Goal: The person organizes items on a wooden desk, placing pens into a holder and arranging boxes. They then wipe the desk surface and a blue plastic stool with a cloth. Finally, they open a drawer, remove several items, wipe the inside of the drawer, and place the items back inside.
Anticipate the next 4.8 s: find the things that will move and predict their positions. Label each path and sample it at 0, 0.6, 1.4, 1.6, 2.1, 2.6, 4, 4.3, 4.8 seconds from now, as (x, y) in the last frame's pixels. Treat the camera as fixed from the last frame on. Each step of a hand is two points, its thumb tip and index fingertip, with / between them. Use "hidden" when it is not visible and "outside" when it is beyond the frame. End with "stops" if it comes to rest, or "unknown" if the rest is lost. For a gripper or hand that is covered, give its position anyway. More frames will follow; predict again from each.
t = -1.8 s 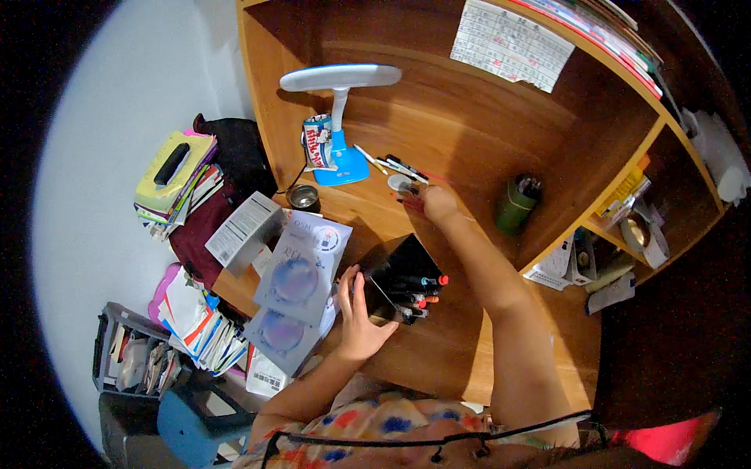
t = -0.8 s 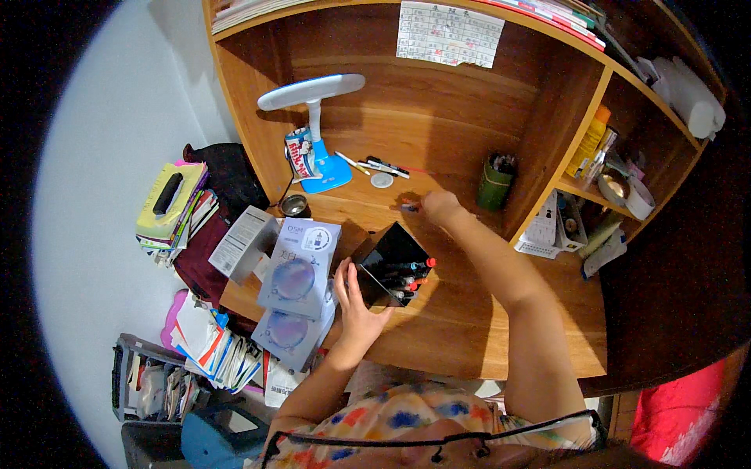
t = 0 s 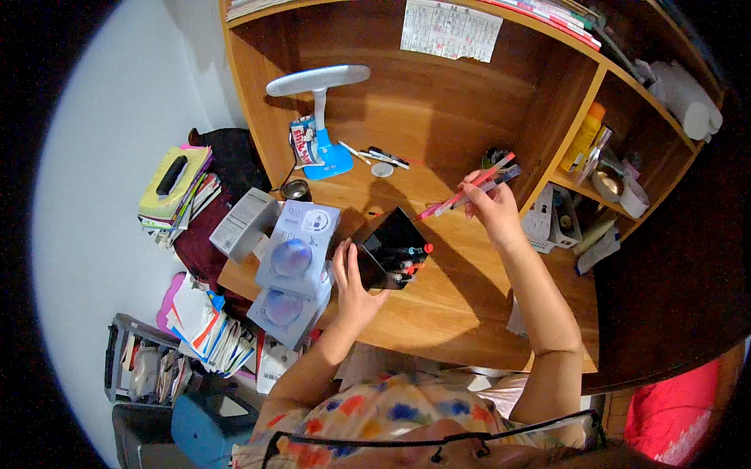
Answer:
black square pen holder: (391, 250) (385, 250) (388, 274) (389, 269) (395, 255) (398, 240) stops
bunch of red and dark pens: (472, 188) (404, 257) hidden hidden hidden hidden hidden hidden hidden
bunch of red and white pens with a pencil: (378, 211) (378, 211) (378, 211) (386, 212) (440, 205) (417, 185) (412, 174) (450, 180) (475, 185)
left hand: (388, 284)/(353, 243) (387, 287)/(357, 244) (383, 311)/(365, 271) (382, 303)/(356, 261) (386, 289)/(355, 240) (393, 277)/(359, 229) stops
right hand: (465, 186)/(465, 185) (405, 253)/(410, 238) (408, 222)/(411, 211) (397, 224)/(397, 210) (452, 218)/(451, 212) (424, 193)/(426, 186) (423, 187)/(426, 182) (449, 188)/(450, 191) (475, 182)/(469, 191)

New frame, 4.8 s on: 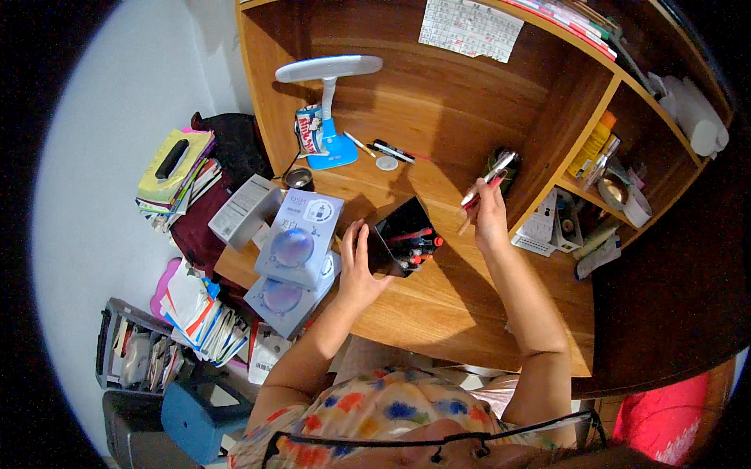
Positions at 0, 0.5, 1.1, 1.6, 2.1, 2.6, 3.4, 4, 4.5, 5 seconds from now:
black square pen holder: (401, 238) (389, 235) (390, 235) (400, 238) (395, 239) (393, 239) (395, 238) (386, 229) (406, 245) (405, 246)
bunch of red and white pens with a pencil: (488, 183) (422, 218) (409, 237) hidden hidden hidden hidden hidden hidden hidden
bunch of black and white markers: (388, 150) (388, 150) (388, 150) (388, 150) (388, 150) (381, 149) (401, 161) (440, 220) (469, 253) (465, 254)
left hand: (393, 271)/(363, 223) (393, 273)/(362, 224) (394, 272)/(366, 226) (394, 274)/(361, 225) (390, 274)/(358, 230) (389, 274)/(355, 230) (390, 272)/(357, 229) (387, 266)/(349, 218) (402, 277)/(371, 230) (402, 279)/(366, 235)
right hand: (481, 180)/(474, 189) (401, 236)/(406, 229) (397, 245)/(403, 229) (432, 192)/(432, 184) (400, 166)/(396, 159) (381, 166)/(381, 158) (415, 172)/(421, 168) (456, 237)/(458, 233) (474, 276)/(483, 256) (462, 283)/(483, 256)

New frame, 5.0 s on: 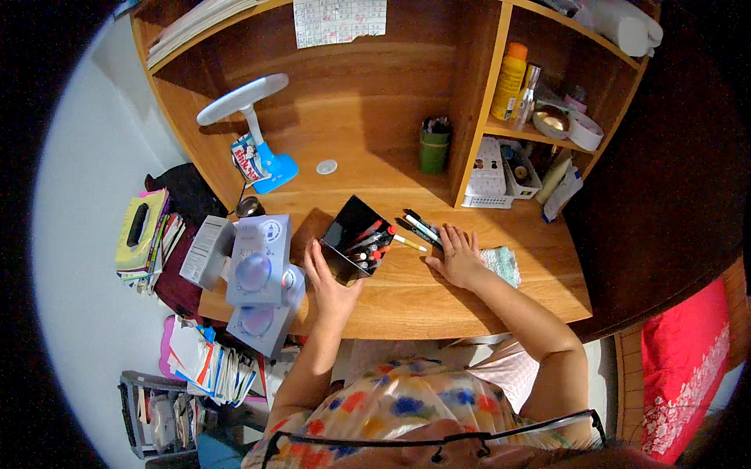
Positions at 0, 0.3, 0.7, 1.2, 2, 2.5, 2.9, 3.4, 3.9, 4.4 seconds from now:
black square pen holder: (354, 239) (352, 239) (351, 239) (354, 240) (362, 239) (352, 243) (355, 241) (363, 240) (380, 214) (396, 179)
bunch of black and white markers: (419, 230) (411, 226) (396, 222) (396, 221) (443, 174) (376, 221) (362, 248) hidden hidden hidden
left hand: (363, 271)/(313, 240) (363, 272)/(312, 240) (363, 272)/(312, 241) (363, 273)/(314, 241) (368, 273)/(322, 238) (367, 276)/(329, 240) (367, 276)/(328, 241) (367, 274)/(325, 237) (389, 247)/(339, 206) (402, 200)/(359, 168)
right hand: (427, 260)/(442, 227) (410, 243)/(423, 215) (394, 244)/(405, 214) (409, 241)/(408, 233) (429, 166)/(442, 167) (359, 227)/(373, 218) (360, 240)/(364, 217) (376, 225)/(381, 203) (406, 235)/(415, 215) (399, 230)/(409, 198)

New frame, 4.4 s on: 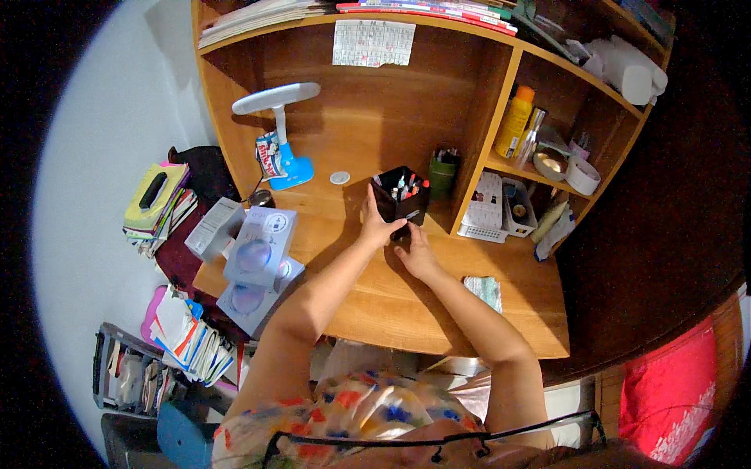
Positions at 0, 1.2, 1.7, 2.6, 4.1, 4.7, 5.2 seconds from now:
black square pen holder: (400, 199) (411, 167) stops
pair of lavender face mask boxes: (257, 263) (257, 263) (257, 263) (261, 265) (375, 269) (417, 217) (446, 195)
left hand: (403, 221)/(369, 184) (405, 201)/(390, 177) (389, 242)/(378, 209) (242, 319)/(232, 315) (359, 290)/(324, 254) (391, 220)/(395, 214) (441, 252)/(426, 210)
right hand: (395, 248)/(410, 220) (403, 219)/(426, 206) (403, 228)/(410, 215) (282, 215)/(292, 200) (406, 284)/(418, 252) (427, 241)/(438, 233) (438, 220)/(463, 211)

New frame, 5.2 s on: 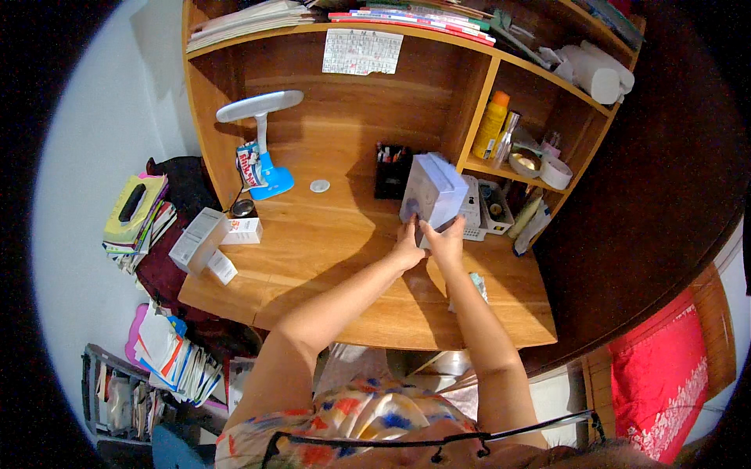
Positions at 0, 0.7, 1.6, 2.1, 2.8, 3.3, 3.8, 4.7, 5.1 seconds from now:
silver carton: (198, 239) (198, 239) (198, 239) (198, 239) (216, 231) (245, 206) (331, 197) (403, 196) (409, 185)
slim white carton with orange print: (242, 231) (242, 231) (242, 231) (242, 231) (249, 228) (281, 227) (357, 171) (372, 166) (372, 166)
left hand: (428, 253)/(411, 212) (423, 236)/(419, 207) (407, 222)/(403, 198) (308, 249)/(302, 217) (223, 253)/(201, 223) (250, 230)/(219, 193) (339, 217)/(313, 192) (398, 220)/(388, 190) (377, 202)/(361, 184)
right hand: (425, 221)/(448, 212) (429, 229)/(428, 231) (410, 217)/(413, 216) (324, 237)/(326, 236) (256, 241)/(263, 218) (294, 237)/(301, 217) (373, 174)/(367, 154) (390, 160)/(388, 158) (387, 228)/(381, 218)

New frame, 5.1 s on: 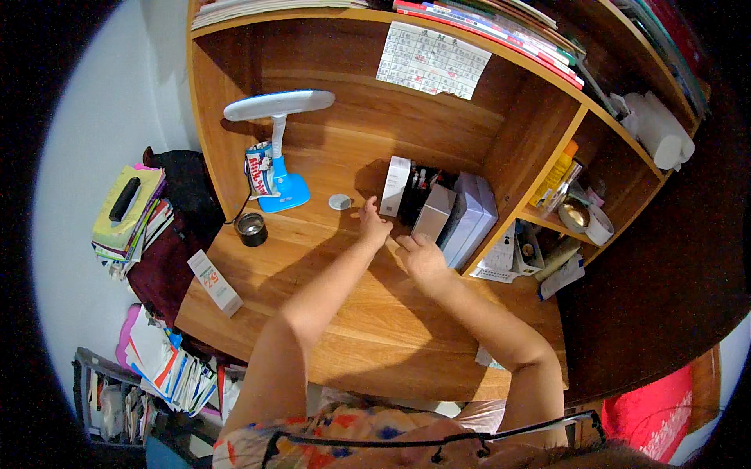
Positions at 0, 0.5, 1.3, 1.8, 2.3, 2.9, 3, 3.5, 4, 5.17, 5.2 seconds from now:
slim white carton with orange print: (215, 283) (215, 283) (215, 283) (217, 293) (251, 258) (322, 215) (331, 213) (373, 197) (383, 188) (407, 207) (407, 207)
small dark round jar: (250, 230) (250, 230) (250, 230) (250, 230) (287, 214) (367, 192) (370, 191) (358, 187) stops
green and white cloth: (488, 358) (488, 358) (488, 358) (488, 358) (488, 358) (488, 358) (488, 358) (488, 358) (488, 358) (555, 370) (553, 367)
left hand: (392, 223)/(375, 199) (408, 218)/(376, 190) (338, 234)/(325, 205) (213, 289)/(224, 265) (255, 273)/(260, 243) (327, 221)/(317, 197) (333, 218)/(322, 194) (367, 220)/(357, 196) (372, 212)/(363, 188) (402, 358)/(404, 331) (402, 358)/(404, 331)
right hand: (407, 261)/(400, 248) (414, 267)/(407, 253) (343, 266)/(335, 246) (276, 262)/(270, 245) (291, 242)/(293, 227) (365, 211)/(369, 206) (368, 212)/(371, 205) (394, 257)/(390, 234) (420, 293)/(415, 269) (547, 368)/(557, 355) (545, 366)/(556, 353)

